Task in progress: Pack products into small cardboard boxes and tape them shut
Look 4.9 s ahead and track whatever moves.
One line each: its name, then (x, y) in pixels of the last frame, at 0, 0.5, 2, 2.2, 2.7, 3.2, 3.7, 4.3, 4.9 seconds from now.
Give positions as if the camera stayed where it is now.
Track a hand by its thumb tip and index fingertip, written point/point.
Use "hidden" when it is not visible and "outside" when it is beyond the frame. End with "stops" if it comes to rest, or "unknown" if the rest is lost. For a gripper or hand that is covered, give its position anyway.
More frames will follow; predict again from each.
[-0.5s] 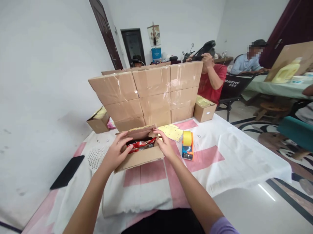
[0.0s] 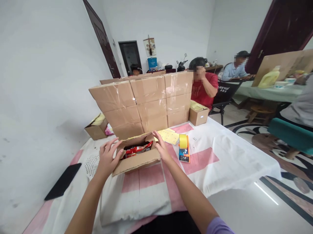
orange and blue tape dispenser: (184, 148) (184, 148) (176, 152) (176, 154) (180, 153) (186, 148) (243, 170) (190, 150) (190, 150)
strip of clear tape: hidden hidden hidden hidden hidden (181, 171) (138, 186) (146, 172) (166, 149)
left hand: (122, 149)/(123, 142) (114, 146)/(124, 143) (152, 151)/(150, 145) (169, 160)/(167, 155) (176, 159)/(176, 158) (178, 166)/(180, 174) (139, 181)/(139, 183) (147, 174)/(150, 175) (136, 156)/(134, 144)
right hand: (154, 144)/(153, 132) (152, 153)/(149, 137) (174, 148)/(173, 148) (179, 148)/(174, 149) (186, 148)/(177, 148) (195, 142)/(186, 146) (251, 156)/(229, 157) (188, 151)/(192, 148) (170, 149)/(171, 154)

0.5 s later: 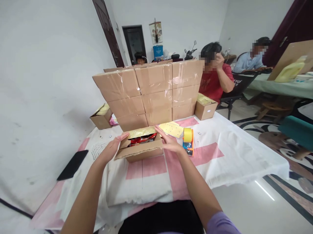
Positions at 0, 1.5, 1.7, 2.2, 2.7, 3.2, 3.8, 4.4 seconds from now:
orange and blue tape dispenser: (188, 141) (180, 145) (180, 147) (184, 147) (191, 142) (252, 168) (194, 145) (194, 145)
strip of clear tape: hidden hidden hidden hidden (185, 164) (141, 174) (150, 163) (171, 141)
left hand: (119, 135)/(129, 133) (156, 143)/(154, 137) (173, 152)/(171, 148) (180, 152)/(180, 151) (183, 159)/(184, 167) (143, 170)/(143, 172) (151, 165)/(154, 165) (141, 147)/(138, 136)
right hand: (157, 145)/(154, 129) (179, 142)/(178, 142) (184, 142)/(178, 142) (191, 142)/(181, 142) (201, 136)/(191, 140) (264, 154)/(238, 154) (193, 146)/(198, 143) (174, 142)/(175, 147)

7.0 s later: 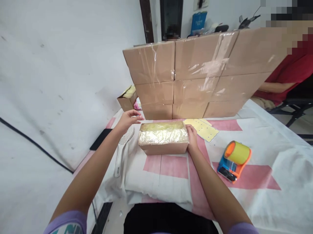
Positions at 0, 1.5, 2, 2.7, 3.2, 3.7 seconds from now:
small cardboard box with yellow-taped flaps: (164, 138) (159, 142) stops
left hand: (145, 117)/(141, 116) (170, 133)/(166, 129) (170, 133)/(167, 129) (169, 133)/(167, 129) (184, 158)/(182, 153) (183, 160)/(182, 162)
right hand: (189, 124)/(187, 127) (180, 155)/(179, 154) (178, 157)/(177, 155) (180, 155)/(178, 153) stops

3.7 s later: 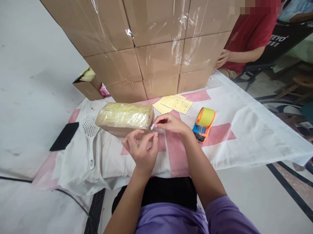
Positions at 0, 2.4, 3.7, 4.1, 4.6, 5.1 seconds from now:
small cardboard box with yellow-taped flaps: (125, 120) (122, 117) (235, 75) (237, 89) (227, 82) (227, 82)
small cardboard box with yellow-taped flaps: (89, 84) (89, 84) (89, 84) (89, 84) (89, 84) (82, 79)
left hand: (154, 133)/(154, 134) (154, 134)/(137, 120) (255, 102)/(262, 74) (246, 93)/(255, 86) (147, 108)/(151, 100) (73, 89)/(71, 87)
right hand: (154, 127)/(153, 128) (151, 124)/(150, 111) (241, 108)/(262, 93) (236, 102)/(271, 90) (220, 80)/(258, 68) (88, 95)/(90, 80)

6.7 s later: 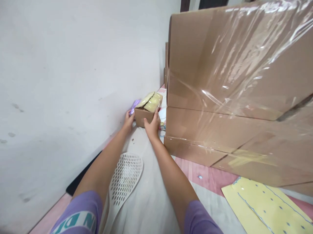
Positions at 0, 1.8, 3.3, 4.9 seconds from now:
purple tissue pack: (134, 106) outside hidden hidden
left hand: (136, 113)/(132, 109) (205, 228)/(201, 207) unknown

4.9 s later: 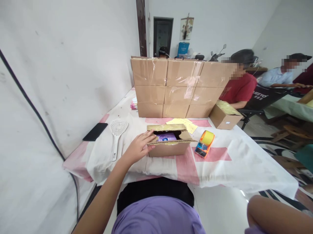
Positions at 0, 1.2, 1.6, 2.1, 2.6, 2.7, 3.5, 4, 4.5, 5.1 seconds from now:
small cardboard box with yellow-taped flaps: (169, 141) (169, 141) (168, 139) (166, 138) (166, 136) (166, 136) (169, 136) (168, 136) (166, 136) (162, 135)
left hand: (154, 145)/(157, 137) (152, 139)/(152, 130) (156, 139)/(160, 137) (165, 144)/(170, 138) (164, 145)/(170, 138) (163, 144)/(170, 137) (165, 140)/(166, 131) (161, 140)/(161, 140) (161, 139)/(163, 148) (160, 140)/(163, 148)

